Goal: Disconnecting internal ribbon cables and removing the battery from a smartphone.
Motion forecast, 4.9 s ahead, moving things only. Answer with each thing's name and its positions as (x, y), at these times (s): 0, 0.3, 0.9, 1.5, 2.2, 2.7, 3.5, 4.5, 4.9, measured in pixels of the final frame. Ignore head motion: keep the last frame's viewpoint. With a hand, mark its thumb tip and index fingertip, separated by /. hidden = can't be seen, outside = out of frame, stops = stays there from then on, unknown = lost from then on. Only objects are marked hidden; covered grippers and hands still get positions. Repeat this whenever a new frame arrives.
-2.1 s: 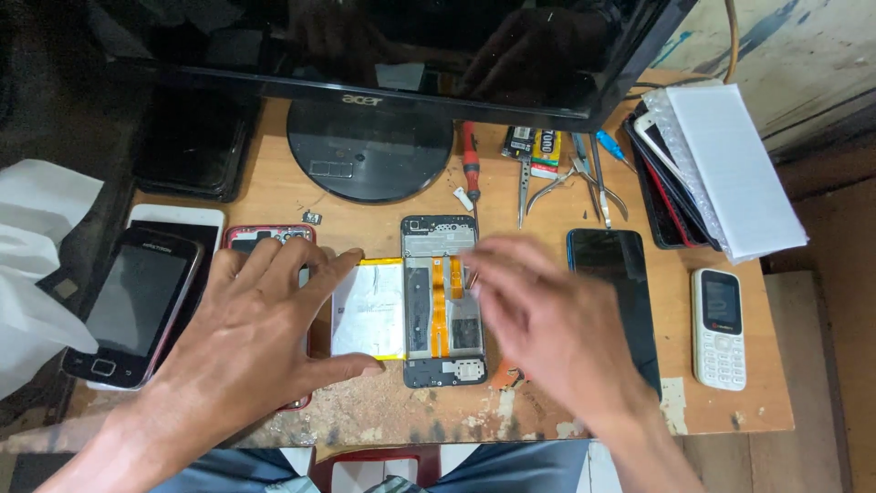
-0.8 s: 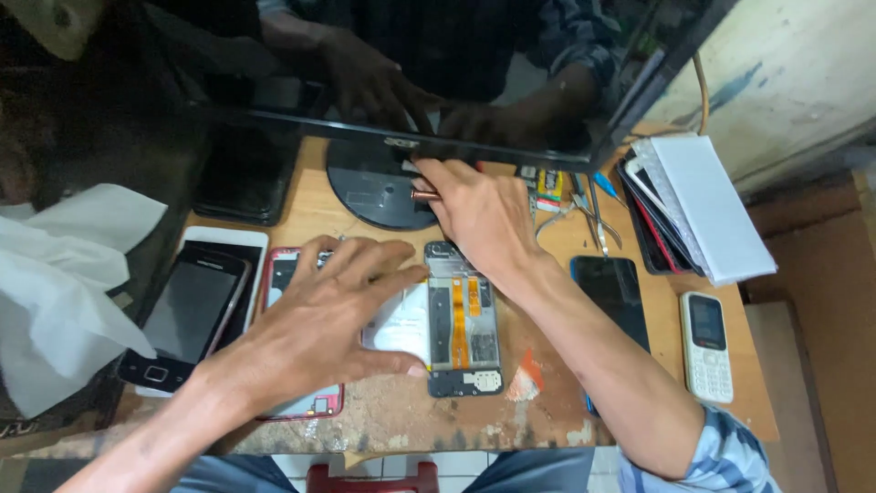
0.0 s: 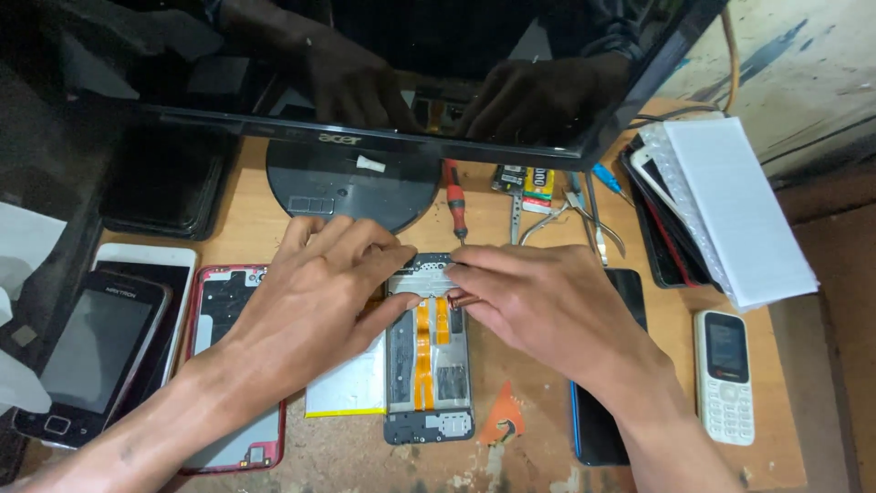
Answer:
opened smartphone with orange ribbon cables: (428, 348) (426, 346) (424, 345) (428, 347) (427, 339) (423, 340) (420, 342) (415, 362) (415, 366)
copper precision screwdriver: (468, 300) (472, 306) (475, 277) (481, 275) (515, 263) (530, 261) (535, 257) (539, 266) (537, 268)
black and silver phone speaker cover: (428, 427) (428, 427) (428, 427) (428, 427) (424, 418) (425, 421) (424, 423) (413, 449) (410, 455)
left hand: (410, 300)/(403, 253) (408, 297)/(402, 244) (406, 302)/(392, 247) (408, 306)/(392, 248) (402, 316)/(418, 251) (399, 313)/(417, 235) (398, 323)/(414, 240) (395, 315)/(427, 251) (394, 316)/(427, 255)
right hand: (470, 298)/(455, 271) (470, 310)/(448, 262) (448, 301)/(456, 259) (451, 306)/(451, 252) (485, 283)/(462, 243) (484, 285)/(459, 238) (486, 284)/(460, 253) (481, 290)/(458, 267) (484, 303)/(460, 266)

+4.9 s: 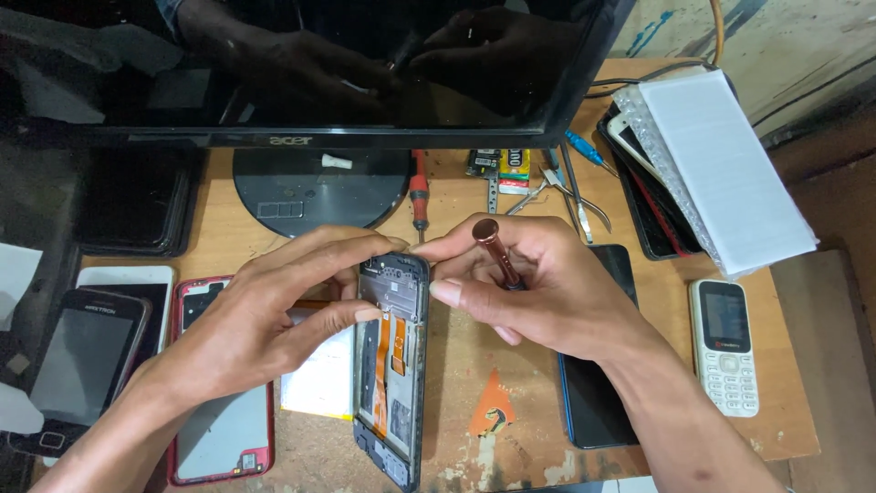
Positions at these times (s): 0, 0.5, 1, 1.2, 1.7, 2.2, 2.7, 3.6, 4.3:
opened smartphone with orange ribbon cables: (391, 367) (394, 350) (391, 349) (392, 352) (393, 354) (390, 351) stops
white battery with yellow edges: (318, 367) (313, 382) (306, 386) (307, 388) (303, 388) (299, 385) (305, 382) (309, 358) (319, 351)
copper precision screwdriver: (501, 257) (497, 257) (506, 254) (504, 255) (493, 246) (496, 244) (494, 243) (491, 282) (482, 295)
black and silver phone speaker cover: (385, 459) (401, 435) (397, 433) (396, 436) (392, 437) (387, 436) (389, 435) (386, 432) (382, 439)
left hand: (366, 318)/(395, 253) (363, 324)/(385, 251) (363, 327)/(387, 257) (368, 331)/(389, 257) (367, 334)/(387, 247) (366, 332)/(377, 236) (356, 339)/(377, 234) (340, 309)/(374, 231) (352, 303)/(389, 228)
right hand: (448, 299)/(422, 262) (449, 287)/(424, 256) (452, 279)/(432, 258) (452, 276)/(431, 259) (452, 268)/(433, 266) (454, 266)/(435, 265) (456, 262)/(440, 257) (445, 324)/(434, 313) (428, 339)/(418, 304)

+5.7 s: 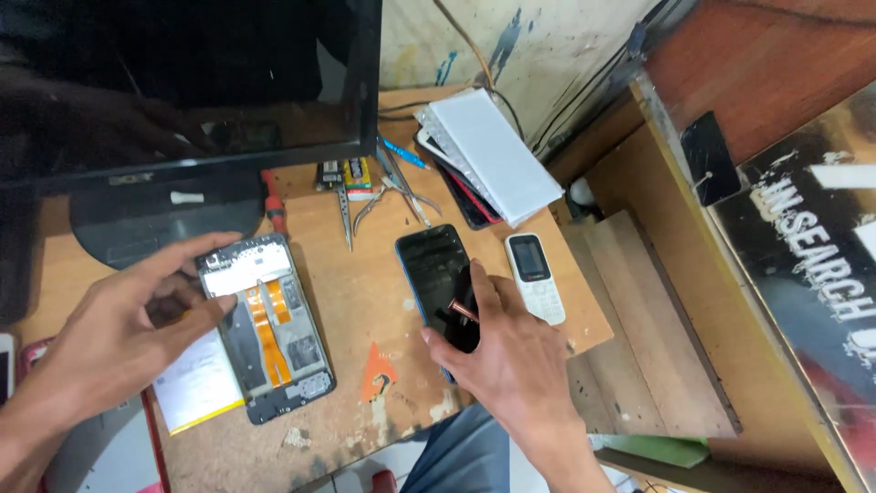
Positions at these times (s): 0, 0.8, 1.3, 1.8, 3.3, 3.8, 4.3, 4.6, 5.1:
opened smartphone with orange ribbon cables: (267, 329) (263, 334) (262, 335) (260, 335) (250, 341) (250, 341) (254, 331) (262, 334) (271, 340)
white battery with yellow edges: (196, 377) (179, 380) (177, 381) (177, 382) (171, 383) (167, 382) (170, 377) stops
copper precision screwdriver: (465, 312) (344, 310) (332, 295) (277, 280) (299, 277) (306, 264) (304, 242) (312, 301) (325, 395)
black and silver phone speaker cover: (292, 396) (285, 407) (281, 409) (278, 411) (268, 419) (269, 418) (271, 410) (280, 407) (288, 409)
left hand: (220, 308)/(234, 236) (216, 321)/(233, 242) (221, 322)/(233, 242) (223, 335)/(223, 227) (185, 319)/(220, 258) (187, 311)/(218, 263) (225, 323)/(221, 252) (227, 310)/(218, 254) (229, 312)/(218, 265)
right hand: (432, 336)/(485, 267) (309, 333)/(300, 322) (294, 310)/(296, 239) (253, 302)/(230, 246) (267, 284)/(243, 246) (278, 284)/(247, 248) (267, 256)/(243, 241) (291, 280)/(271, 284) (315, 411)/(303, 387)

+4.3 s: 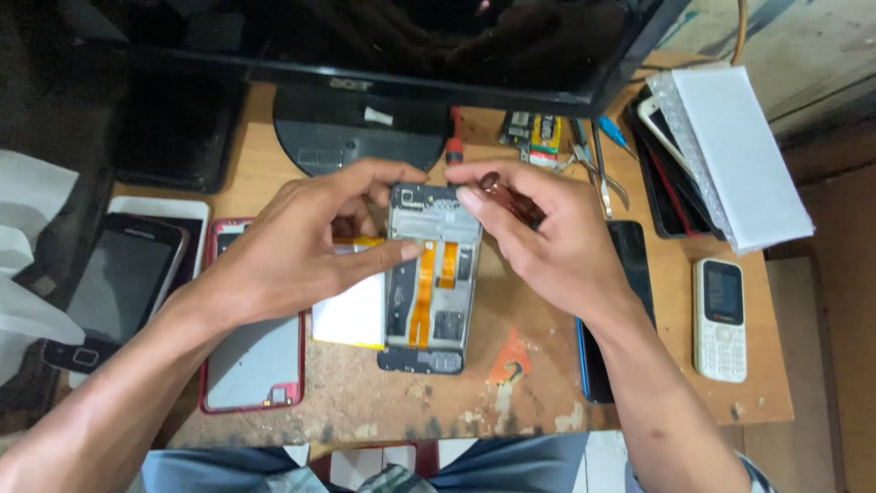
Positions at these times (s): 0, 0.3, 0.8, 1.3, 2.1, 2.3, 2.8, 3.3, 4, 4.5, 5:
copper precision screwdriver: (513, 201) (496, 268) (471, 365) (533, 351) (486, 363) (475, 360) (467, 350) (453, 361) (415, 348) (424, 350) (424, 334)
left hand: (405, 260)/(420, 183) (402, 244)/(408, 182) (396, 244)/(397, 193) (396, 250)/(407, 191) (440, 384)/(428, 337) (406, 381)/(397, 332) (402, 368)/(397, 333) (374, 366)/(386, 338) (365, 378)/(394, 331) (376, 392)/(387, 339) (380, 394)/(396, 356)
right hand: (469, 204)/(449, 179) (485, 239)/(468, 236) (457, 377)/(451, 348) (510, 358)/(496, 335) (462, 382)/(459, 345) (465, 374)/(466, 345) (459, 367)/(463, 337) (447, 372)/(444, 349) (406, 385)/(412, 347) (424, 390)/(426, 357) (421, 390)/(431, 350)

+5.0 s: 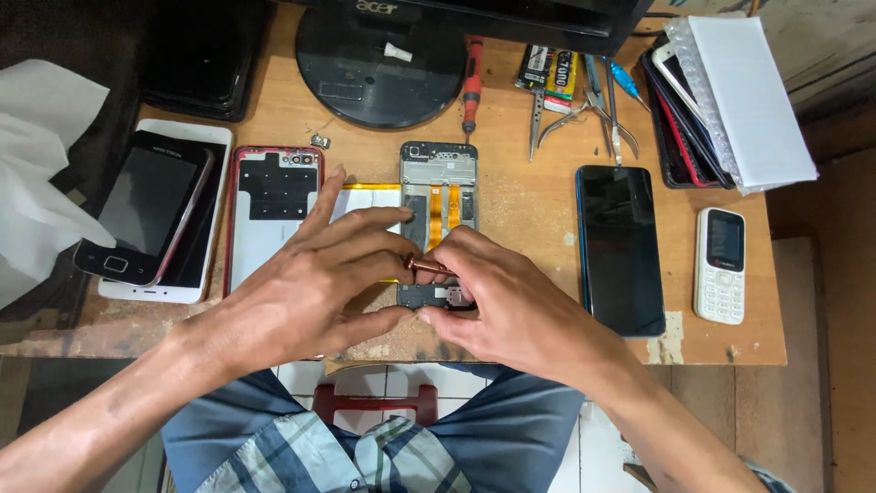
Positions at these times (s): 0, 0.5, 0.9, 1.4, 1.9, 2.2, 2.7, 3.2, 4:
copper precision screwdriver: (433, 267) (428, 282) (427, 280) (435, 273) (459, 284) (467, 287) (472, 291) (494, 264) (530, 218)
left hand: (389, 320)/(405, 285) (387, 327)/(410, 249) (377, 329)/(410, 273) (387, 326)/(404, 279) (401, 311)/(402, 283) (408, 305)/(406, 272) (413, 305)/(409, 271) (410, 310)/(408, 279) (406, 321)/(410, 283)
right hand: (429, 319)/(439, 283) (422, 326)/(419, 279) (414, 324)/(420, 282) (421, 325)/(431, 275) (452, 310)/(463, 289) (464, 324)/(456, 280) (467, 321)/(457, 278) (563, 258)/(544, 250) (532, 279)/(515, 227)

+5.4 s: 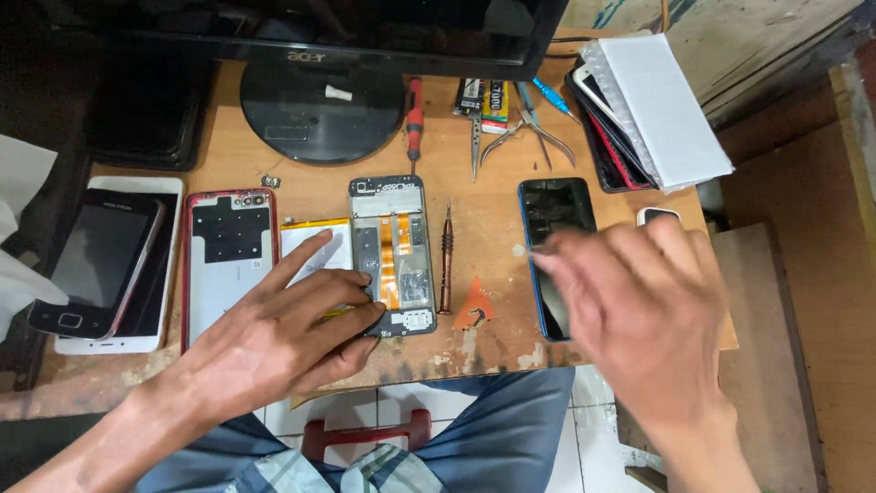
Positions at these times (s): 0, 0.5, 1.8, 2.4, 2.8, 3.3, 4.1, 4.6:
thin metal pry tool: (538, 251) (468, 310) (457, 296) hidden hidden hidden (419, 339) hidden
black and silver phone speaker cover: (404, 322) (404, 322) (389, 312) (212, 308) (194, 347) (221, 339) hidden hidden
left hand: (367, 342)/(374, 316) (365, 330)/(372, 310) (350, 322)/(348, 312) (85, 355)/(90, 306) (127, 403)/(134, 356) (178, 375)/(180, 336) (339, 334)/(353, 295) (335, 321)/(349, 301)
right hand: (540, 249)/(558, 242) (484, 345)/(458, 305) (425, 321)/(416, 309) (256, 330)/(239, 308) (235, 356)/(231, 342) (260, 348)/(251, 332) (436, 342)/(414, 327) (416, 330)/(411, 304)

